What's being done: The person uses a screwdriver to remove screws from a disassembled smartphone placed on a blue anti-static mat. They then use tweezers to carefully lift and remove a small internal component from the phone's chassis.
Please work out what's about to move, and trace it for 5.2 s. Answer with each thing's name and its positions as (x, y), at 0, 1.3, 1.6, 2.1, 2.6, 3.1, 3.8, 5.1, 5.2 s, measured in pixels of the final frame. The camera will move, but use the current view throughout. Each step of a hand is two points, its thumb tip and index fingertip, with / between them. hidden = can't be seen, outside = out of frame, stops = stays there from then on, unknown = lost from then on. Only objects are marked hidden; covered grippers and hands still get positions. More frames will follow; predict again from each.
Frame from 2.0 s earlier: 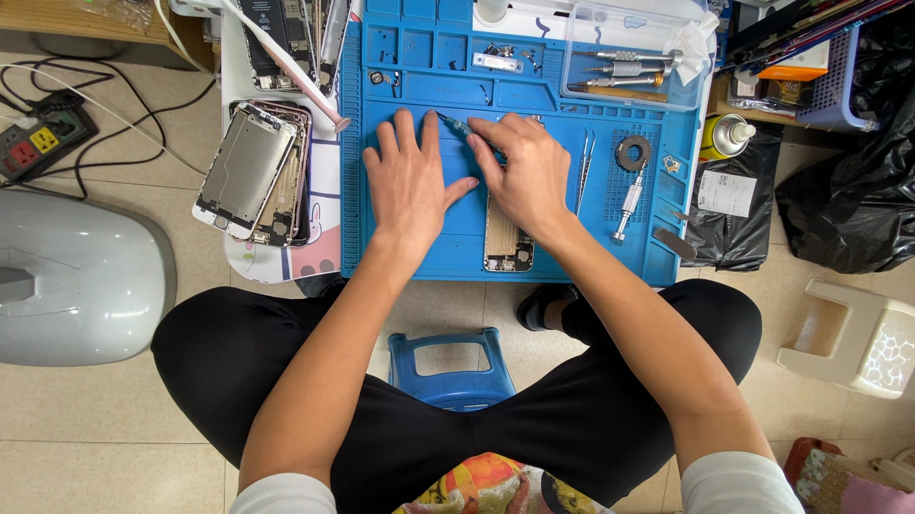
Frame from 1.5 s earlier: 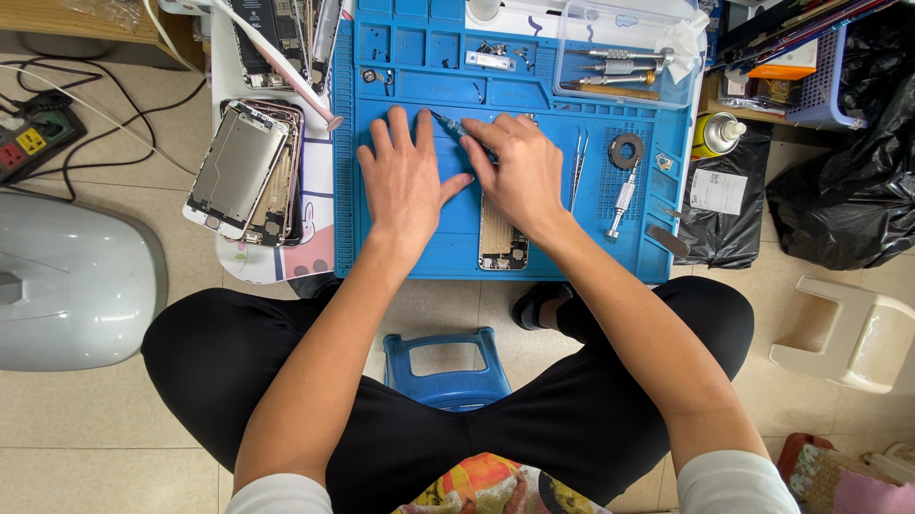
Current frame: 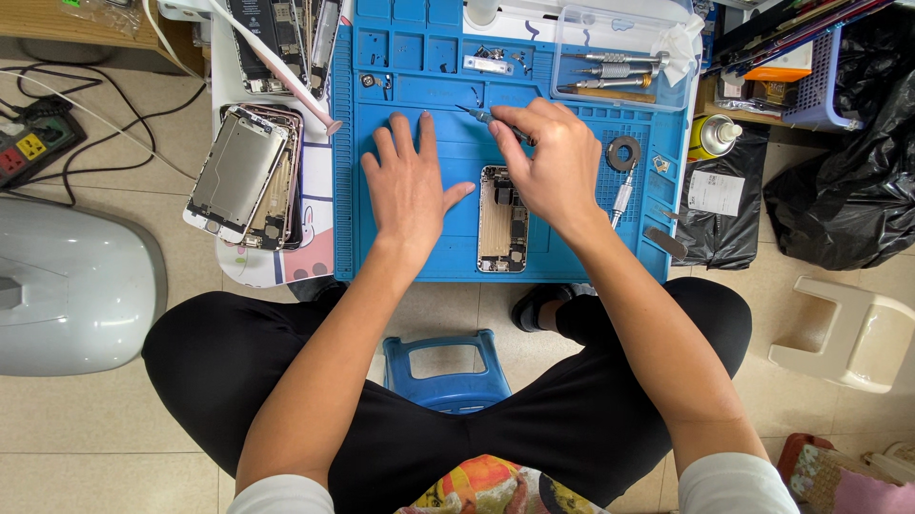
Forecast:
blue precision screwdriver: (490, 120) (544, 122) (542, 141) (522, 154) (520, 154) (518, 153) hidden (509, 166) (510, 167)
left hand: (471, 187)/(423, 121) (477, 199)/(425, 129) (490, 224)/(464, 160) (490, 234)/(481, 167) stops
right hand: (497, 125)/(492, 117) (541, 109)/(543, 118) (519, 133)/(532, 141) (505, 149)/(520, 153) (501, 152)/(516, 155) (500, 153)/(513, 156) (493, 153)/(493, 149) (499, 158)/(505, 154) (497, 158)/(505, 156)

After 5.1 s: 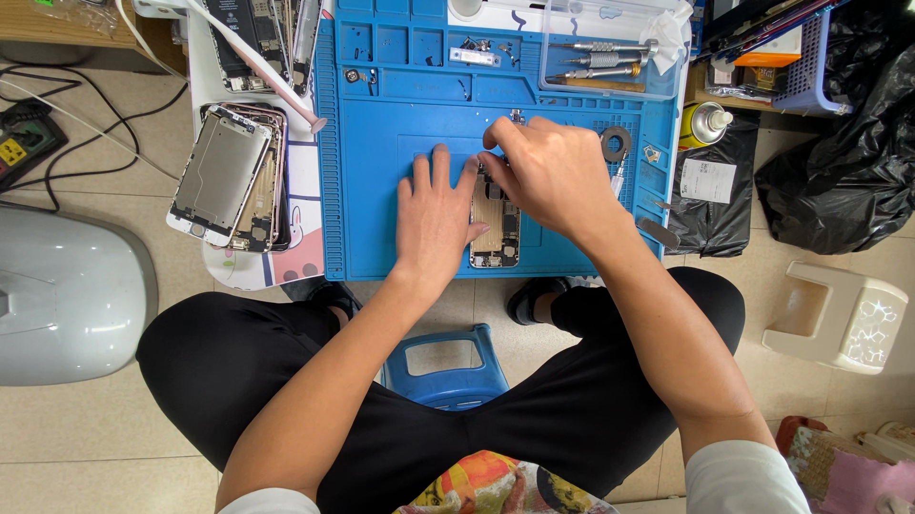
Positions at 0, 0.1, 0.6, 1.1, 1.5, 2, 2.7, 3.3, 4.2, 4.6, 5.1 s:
right hand: (490, 152)/(496, 148) (488, 152)/(496, 150) (490, 160)/(496, 147) (498, 163)/(498, 147) (498, 164)/(498, 148) (499, 168)/(496, 149) (498, 166)/(496, 150) (491, 147)/(498, 151) (485, 146)/(495, 152) (480, 151)/(518, 173) (491, 158)/(509, 157)

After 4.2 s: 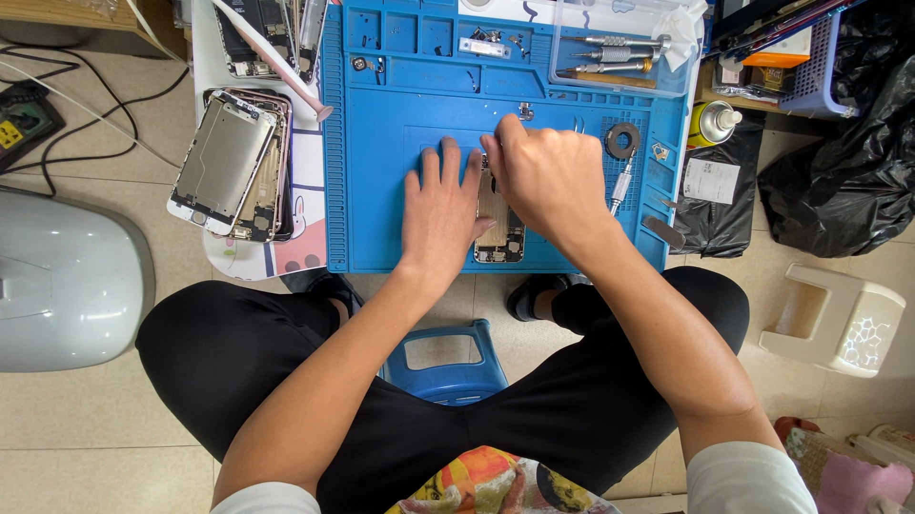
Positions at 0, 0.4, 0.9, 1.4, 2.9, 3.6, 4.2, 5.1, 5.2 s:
blue precision screwdriver: hidden hidden hidden (495, 157) (510, 155) stops
right hand: (495, 139)/(505, 146) (489, 145)/(527, 168) (501, 152)/(519, 151) (502, 168)/(504, 155) (502, 152)/(507, 141) (505, 159)/(506, 145) (510, 164)/(507, 144) stops

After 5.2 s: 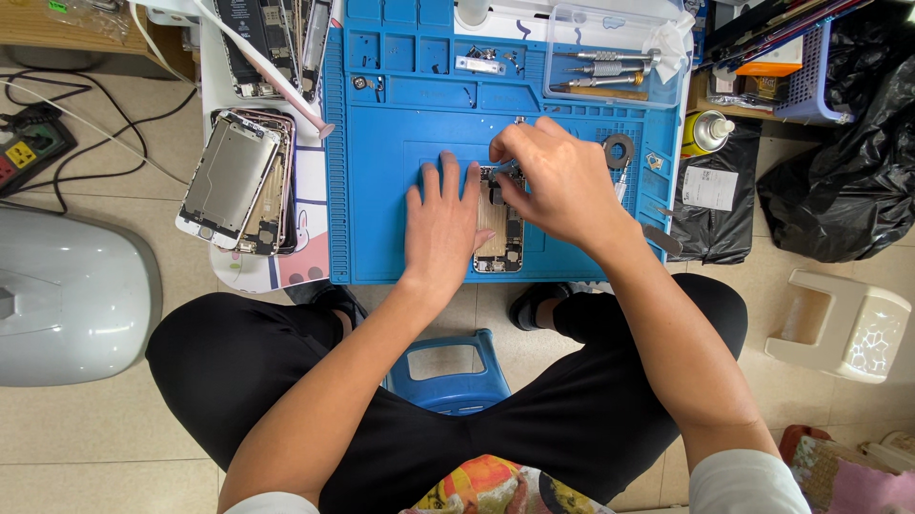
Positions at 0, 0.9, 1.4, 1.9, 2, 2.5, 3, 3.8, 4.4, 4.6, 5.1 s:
right hand: (505, 177)/(502, 160) (497, 172)/(502, 159) (499, 170)/(502, 159) (494, 170)/(498, 159) (494, 164)/(502, 154) (505, 175)/(501, 158) (505, 175)/(503, 158) (497, 177)/(490, 167) (479, 167)/(515, 171) (495, 163)/(505, 169) (494, 175)/(490, 159)

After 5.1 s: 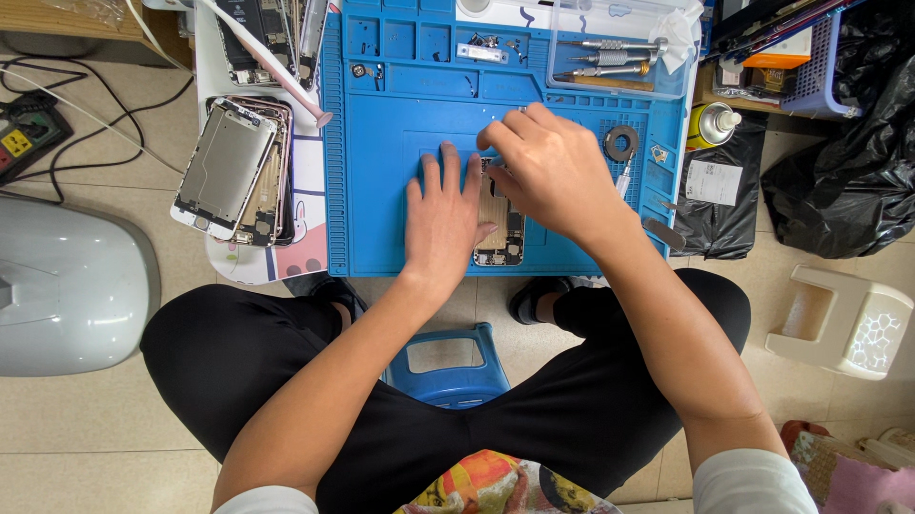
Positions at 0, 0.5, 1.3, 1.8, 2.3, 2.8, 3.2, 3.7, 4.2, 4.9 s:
blue precision screwdriver: (497, 163) (504, 161) (506, 164) (507, 161) (510, 161) (517, 156) (517, 155) hidden hidden (515, 160)
right hand: (496, 167)/(492, 151) (504, 170)/(505, 153) (509, 168)/(502, 157) (505, 159)/(506, 150) (507, 167)/(500, 147) (515, 168)/(509, 143) (513, 166)/(506, 146) (503, 146)/(507, 143) (502, 157)/(498, 148) (503, 154)/(509, 143)

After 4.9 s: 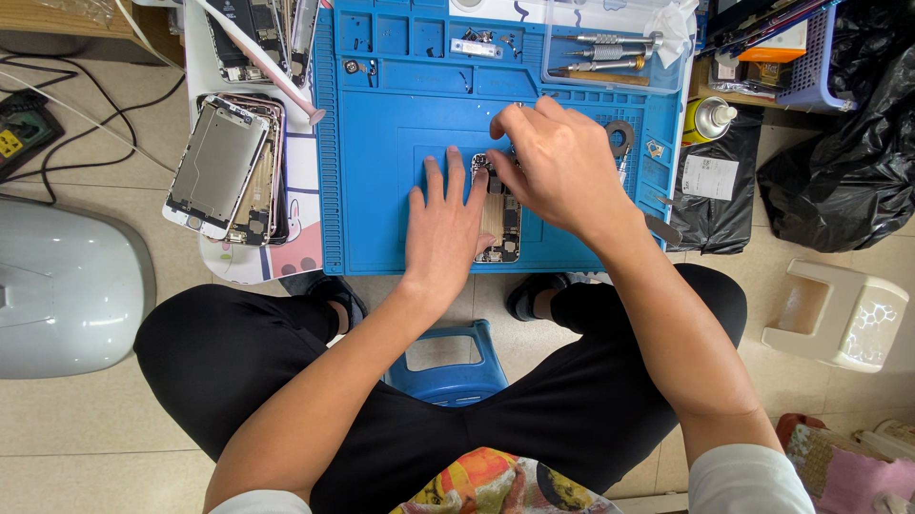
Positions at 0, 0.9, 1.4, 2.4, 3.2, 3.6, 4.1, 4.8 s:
blue precision screwdriver: (509, 157) (504, 158) (506, 160) (504, 159) (520, 144) (516, 123) (480, 122) (466, 126)
right hand: (497, 151)/(503, 140) (502, 161)/(498, 145) (501, 162)/(497, 146) (505, 163)/(498, 148) (510, 157)/(512, 135) (509, 110)/(517, 120) (479, 125)/(480, 114) (467, 129)/(467, 119)

